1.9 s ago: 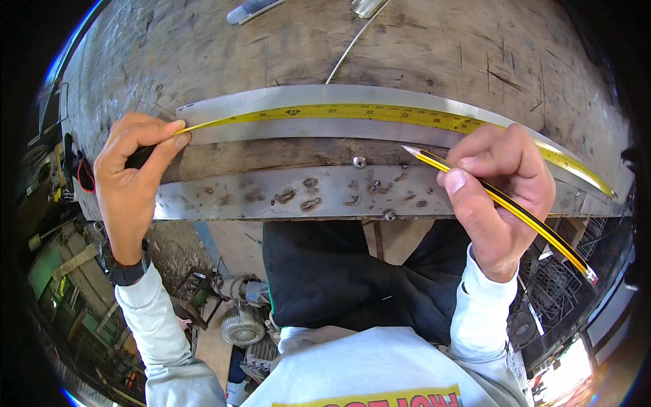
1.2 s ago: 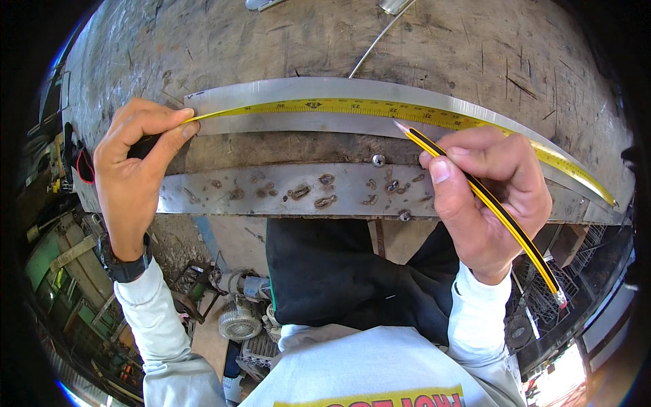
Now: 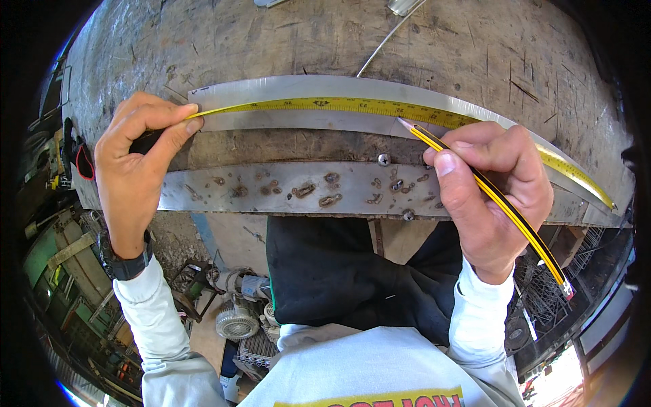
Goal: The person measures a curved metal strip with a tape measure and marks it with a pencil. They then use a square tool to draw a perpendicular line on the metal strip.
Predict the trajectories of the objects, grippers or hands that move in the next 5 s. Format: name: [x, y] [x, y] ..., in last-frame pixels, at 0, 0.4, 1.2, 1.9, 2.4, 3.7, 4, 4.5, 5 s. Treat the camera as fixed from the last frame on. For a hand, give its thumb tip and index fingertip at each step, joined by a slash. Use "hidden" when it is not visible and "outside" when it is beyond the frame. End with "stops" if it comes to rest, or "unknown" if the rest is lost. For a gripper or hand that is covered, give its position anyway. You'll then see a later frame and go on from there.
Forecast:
yellow and black pencil: [492, 193] [507, 196] [472, 193] [476, 188] [484, 186] [447, 187] [454, 185] [451, 183] [453, 190]
yellow tape measure: [387, 107] [385, 107] [370, 103] [372, 104] [372, 103] [355, 100] stops
right hand: [441, 161]/[465, 162] [456, 179]/[479, 170] [411, 152]/[436, 154] [408, 149]/[436, 152] [421, 162]/[447, 158] [377, 148]/[402, 143] [377, 161]/[402, 151] [374, 147]/[404, 143] [376, 155]/[403, 150]

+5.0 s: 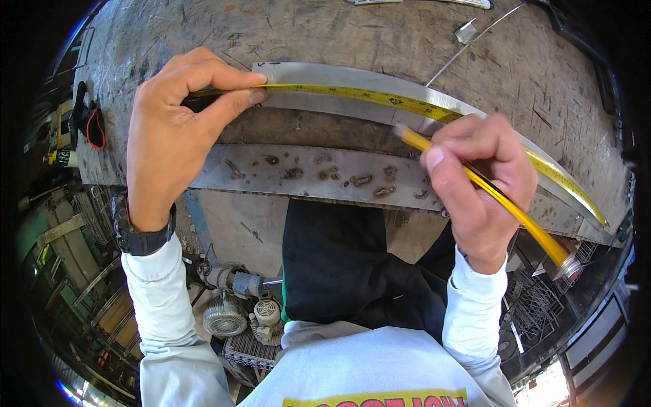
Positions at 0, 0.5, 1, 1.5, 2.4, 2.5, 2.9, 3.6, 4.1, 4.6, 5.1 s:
yellow and black pencil: [492, 190] [487, 187] [465, 182] [462, 181] [476, 178] [466, 179] [444, 174] [438, 175] [451, 164] [420, 173] [414, 165]
yellow tape measure: [412, 105] [408, 104] [399, 101] [399, 101] [399, 101] [397, 99] [378, 94] [378, 94] [376, 94] [361, 91] [354, 88]
right hand: [431, 155]/[455, 154] [429, 157]/[451, 153] [403, 144]/[426, 144] [397, 145]/[422, 146] [413, 154]/[435, 147] [404, 149]/[426, 138] [376, 134]/[397, 129] [371, 137]/[388, 129] [382, 125]/[399, 123] [346, 143]/[369, 127] [344, 124]/[363, 116]

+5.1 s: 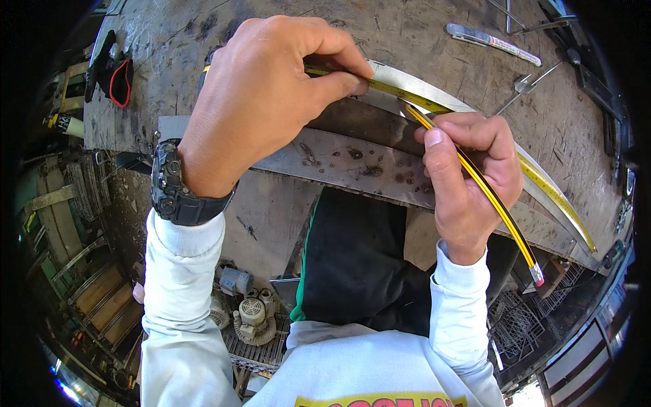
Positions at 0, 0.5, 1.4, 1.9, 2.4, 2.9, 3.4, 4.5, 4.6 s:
yellow and black pencil: [481, 181] [481, 184] [508, 190] [476, 180] [466, 175] [460, 163] [470, 158] [508, 247] [517, 257]
yellow tape measure: [433, 106] [432, 106] [444, 114] [428, 110] [396, 97] [374, 91] [378, 94] [525, 171] [525, 170]
left hand: [335, 82]/[343, 68] [336, 81]/[342, 68] [339, 80]/[344, 66] [330, 70]/[336, 57] [332, 69]/[331, 58] [334, 74]/[331, 67] [333, 74]/[330, 66] [318, 84]/[319, 73] [316, 83]/[317, 70]
right hand: [427, 135]/[445, 133] [425, 137]/[443, 137] [471, 133]/[483, 141] [459, 121]/[459, 111] [401, 123]/[413, 115] [400, 113]/[412, 112] [398, 119]/[407, 117] [494, 198]/[496, 180] [509, 207]/[514, 189]

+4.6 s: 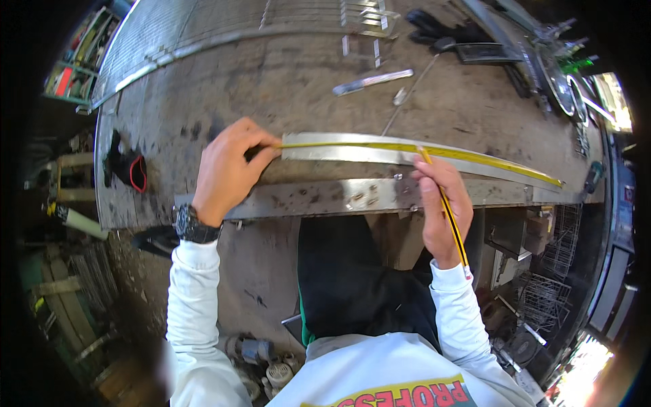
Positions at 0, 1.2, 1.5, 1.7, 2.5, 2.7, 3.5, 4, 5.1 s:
yellow and black pencil: [449, 211] [454, 305] [480, 277] [511, 245] [572, 214] [618, 261] [474, 51] [586, 214] [552, 333]
yellow tape measure: [412, 149] [236, 187] [225, 184] [217, 183] [187, 175] stops
long flat metal strip: [399, 157] [399, 157] [399, 157] [399, 157] [538, 203] [591, 287] hidden [489, 160] [545, 367]
try square with dark handle: [480, 51] [480, 51] [480, 51] [480, 51] [480, 51] [480, 51] [479, 26] [595, 107] [534, 262]
left hand: [273, 150]/[272, 142] [214, 180]/[198, 157] [181, 152]/[153, 142] [192, 134]/[161, 118] [346, 186]/[335, 174] [428, 279]/[434, 248] [486, 289]/[497, 238] [418, 200]/[440, 177] [510, 317]/[515, 272]
right hand: [423, 179]/[420, 165] [438, 282]/[454, 279] [480, 255]/[484, 248] [518, 226]/[522, 216] [569, 196]/[574, 197] [616, 231]/[622, 237] [475, 39]/[476, 53] [597, 176]/[592, 168] [563, 306]/[563, 284]

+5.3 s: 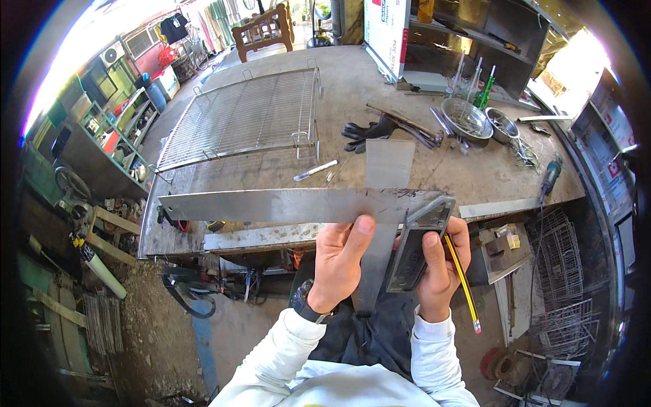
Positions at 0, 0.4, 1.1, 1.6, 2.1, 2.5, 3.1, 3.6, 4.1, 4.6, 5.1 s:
yellow and black pencil: [461, 275] [460, 279] [461, 277] [456, 277] [457, 276] [458, 275] [456, 275] [455, 270] [477, 258] [478, 248] [476, 247]
long flat metal strip: [378, 249] [374, 257] [375, 259] [376, 258] [376, 257] [376, 259] [376, 259] [377, 257] [374, 256] [409, 193] [413, 197]
try square with dark handle: [351, 206] [347, 200] [350, 203] [353, 204] [351, 202] [350, 201] [350, 201] [351, 201] [344, 202] [345, 223] [347, 226]
left hand: [353, 224]/[370, 216] [366, 222]/[374, 204] [371, 218]/[376, 208] [363, 221]/[376, 214] [367, 209]/[376, 229] [369, 207]/[375, 235] [368, 209]/[376, 231] [371, 210]/[382, 223] [371, 211]/[379, 219] [392, 234]/[397, 221] [396, 238]/[401, 224]
right hand: [427, 233]/[427, 223] [426, 234]/[431, 220] [424, 234]/[431, 220] [423, 234]/[428, 221] [423, 233]/[429, 219] [424, 232]/[430, 217] [423, 231]/[427, 217] [421, 228]/[425, 215] [490, 228]/[478, 194] [437, 236]/[434, 221] [434, 235]/[430, 221]

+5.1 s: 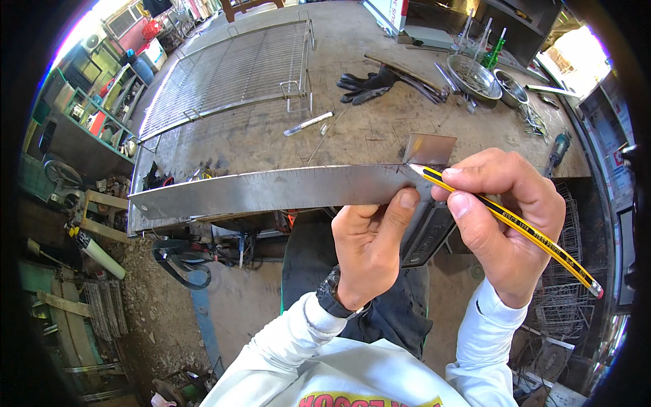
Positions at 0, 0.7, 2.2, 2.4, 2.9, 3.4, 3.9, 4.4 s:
yellow and black pencil: [512, 220] [518, 237] [455, 249] [456, 250] [454, 248] [459, 225] stops
long flat metal strip: [429, 150] [420, 155] [382, 223] [382, 226] [381, 224] [381, 209] [378, 204] [377, 203]
try square with dark handle: [346, 184] [346, 189] [356, 176] [356, 179] [356, 179] [352, 157] [347, 152] [346, 151]
left hand: [407, 200]/[413, 183] [399, 198]/[404, 189] [382, 187]/[358, 145] [385, 191]/[361, 146] [380, 191]/[365, 151] [383, 166]/[372, 139] [376, 157]/[368, 132] [373, 157]/[366, 134]
right hand: [459, 199]/[455, 181] [464, 201]/[461, 188] [419, 208]/[416, 210] [418, 210]/[417, 212] [416, 209]/[415, 209] [422, 182]/[413, 188] [416, 177]/[410, 181] [413, 179]/[410, 186]

